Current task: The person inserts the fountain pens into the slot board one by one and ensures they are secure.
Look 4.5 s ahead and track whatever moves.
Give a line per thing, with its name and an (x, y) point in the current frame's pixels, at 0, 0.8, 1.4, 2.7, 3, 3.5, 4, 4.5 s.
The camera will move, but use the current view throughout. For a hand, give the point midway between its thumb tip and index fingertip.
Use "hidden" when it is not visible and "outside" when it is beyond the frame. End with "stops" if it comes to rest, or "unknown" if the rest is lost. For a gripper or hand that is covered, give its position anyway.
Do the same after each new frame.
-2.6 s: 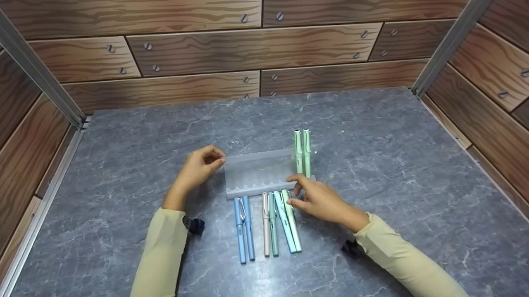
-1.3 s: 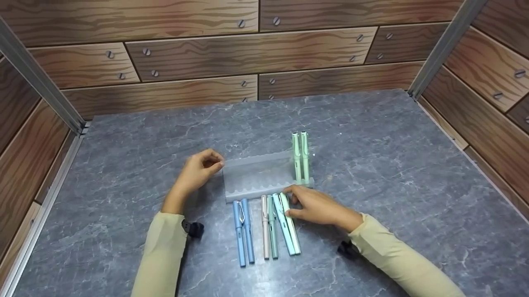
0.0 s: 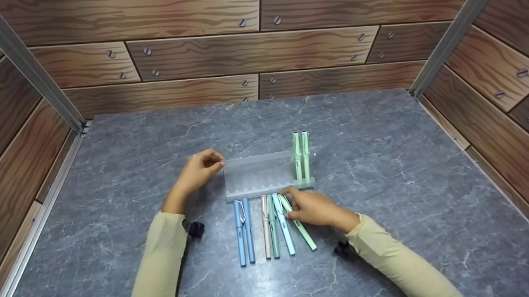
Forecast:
light green fountain pen: (298, 224) (302, 224) (303, 214) (296, 181) (295, 175) (293, 165) (293, 161) (291, 159)
right hand: (290, 207) (293, 206) (296, 196) (296, 164) (297, 158) (298, 150) stops

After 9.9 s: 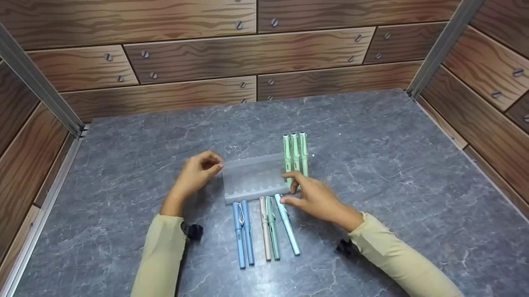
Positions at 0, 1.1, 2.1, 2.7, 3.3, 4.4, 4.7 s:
right hand: (288, 191) (283, 213) (283, 208) (284, 206) (281, 208) (283, 207) (285, 204)

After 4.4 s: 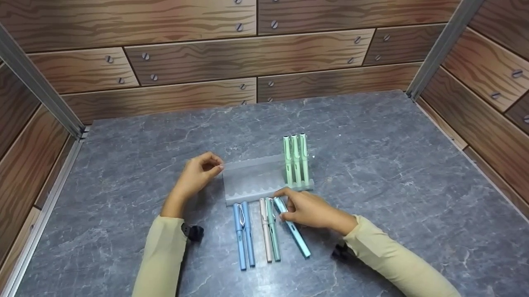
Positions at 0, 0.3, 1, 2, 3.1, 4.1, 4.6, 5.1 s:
light blue fountain pen: (292, 227) (293, 223) (293, 218) (290, 202) (286, 176) (285, 166) (283, 163) (283, 159)
right hand: (284, 208) (285, 205) (286, 198) (285, 183) (286, 160) (289, 151) stops

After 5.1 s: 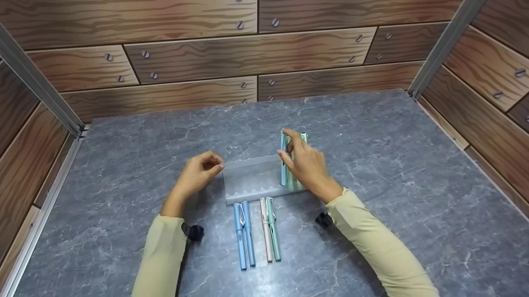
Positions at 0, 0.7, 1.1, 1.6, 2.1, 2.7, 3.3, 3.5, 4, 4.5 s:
right hand: (288, 146) (286, 149) (286, 151) (286, 153) (286, 153) (284, 153) (285, 156) (285, 159) (285, 166) (283, 176)

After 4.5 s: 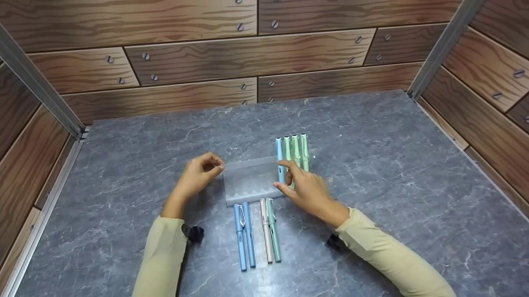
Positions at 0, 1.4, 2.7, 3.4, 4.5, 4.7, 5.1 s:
right hand: (283, 177) (278, 207) (276, 212) (273, 214) stops

